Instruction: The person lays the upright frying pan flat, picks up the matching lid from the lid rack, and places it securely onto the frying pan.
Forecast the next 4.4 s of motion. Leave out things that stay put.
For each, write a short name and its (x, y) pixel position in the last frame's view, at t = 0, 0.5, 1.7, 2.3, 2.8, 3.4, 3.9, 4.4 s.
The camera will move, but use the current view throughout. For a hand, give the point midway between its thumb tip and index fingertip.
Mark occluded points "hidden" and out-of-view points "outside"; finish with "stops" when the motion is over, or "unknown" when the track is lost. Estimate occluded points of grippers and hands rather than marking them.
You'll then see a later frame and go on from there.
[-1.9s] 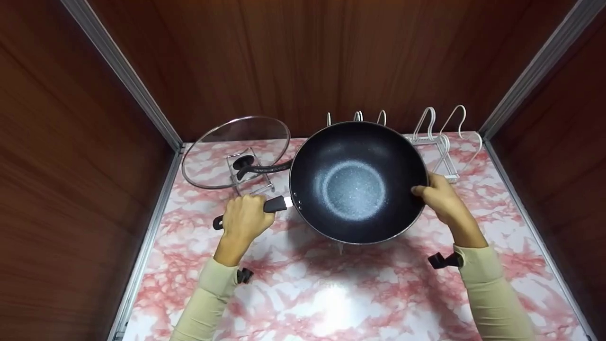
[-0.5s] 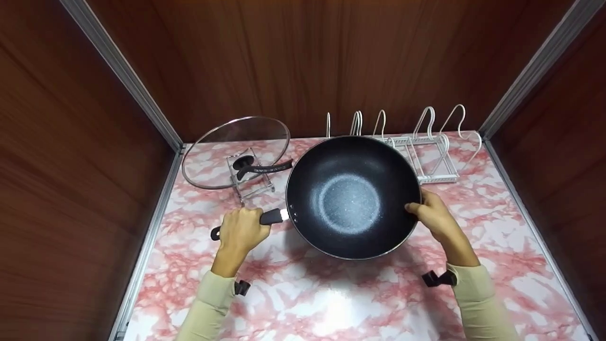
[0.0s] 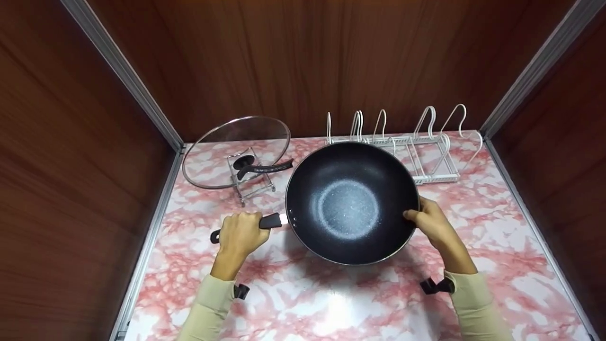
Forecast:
black frying pan: (352, 203) (352, 210) (349, 220) (349, 222) (348, 225) stops
left hand: (264, 222) (263, 228) (265, 236) (266, 239) stops
right hand: (408, 204) (406, 213) (401, 222) (400, 226) (399, 228) (398, 233) stops

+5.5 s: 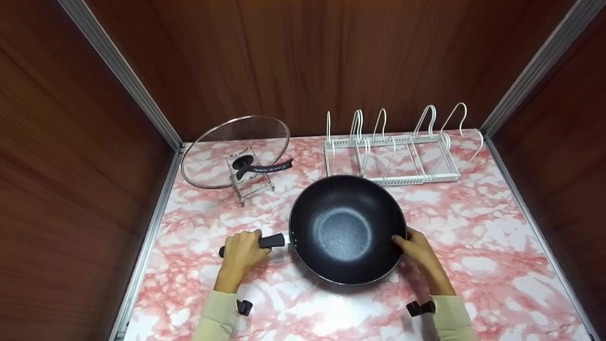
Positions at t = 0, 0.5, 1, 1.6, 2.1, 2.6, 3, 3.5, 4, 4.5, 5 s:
left hand: (266, 243) (271, 246) (270, 238) (261, 225) (251, 211) (241, 199) (237, 192) (238, 188) (237, 186) (233, 185) (241, 185)
right hand: (398, 229) (409, 224) (411, 216) (393, 202) (373, 194) (349, 187) (329, 180) (311, 176) (301, 169) (291, 164) (283, 162)

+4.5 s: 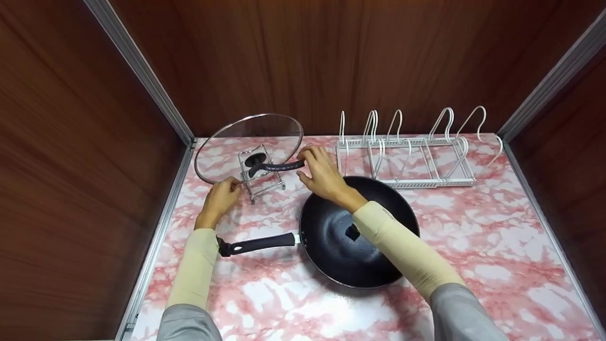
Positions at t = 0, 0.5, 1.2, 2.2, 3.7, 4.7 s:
right hand: (303, 163) (296, 161) (289, 164) stops

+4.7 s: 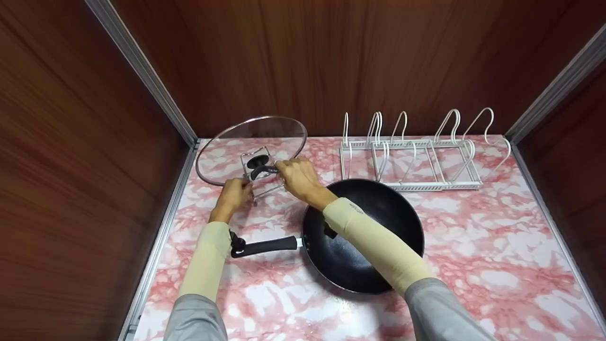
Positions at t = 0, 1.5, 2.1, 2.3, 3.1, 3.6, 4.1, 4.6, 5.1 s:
glass lid with black handle: (252, 151) (255, 136) (259, 132) (260, 131) (273, 131) (282, 135) (291, 140) (301, 147) (311, 154)
right hand: (288, 168) (291, 157) (297, 153) (298, 152) (311, 154) (321, 157) (323, 160) (330, 163) (335, 166)

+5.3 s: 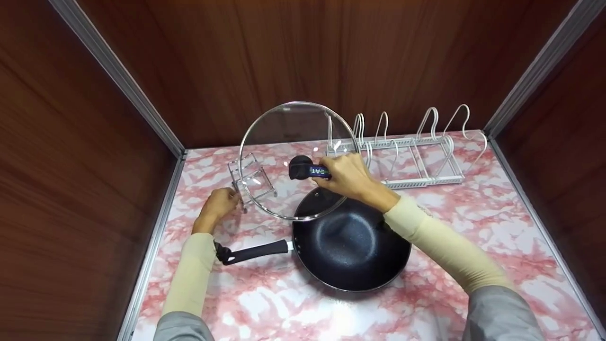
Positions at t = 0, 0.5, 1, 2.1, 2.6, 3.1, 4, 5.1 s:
glass lid with black handle: (299, 161) (305, 171) (311, 182) (322, 194) (325, 199) (328, 204) (334, 211) (342, 220)
left hand: (243, 194) (245, 198) (251, 205) (272, 237) (275, 250) (273, 255) (269, 254) (268, 253)
right hand: (324, 170) (329, 176) (335, 183) (346, 193) (348, 196) (352, 200) (362, 203) (369, 209)

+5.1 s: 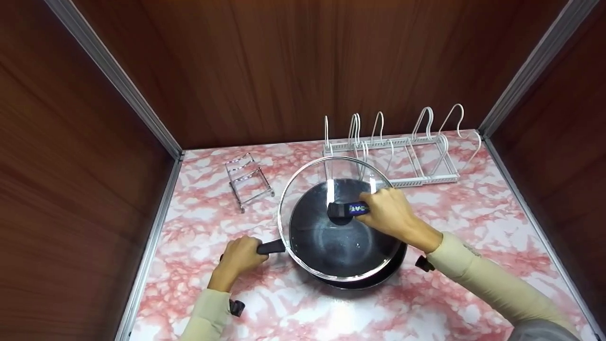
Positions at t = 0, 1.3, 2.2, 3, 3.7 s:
glass lid with black handle: (339, 219) (344, 225) (347, 230) stops
right hand: (366, 208) (369, 214) (371, 218) stops

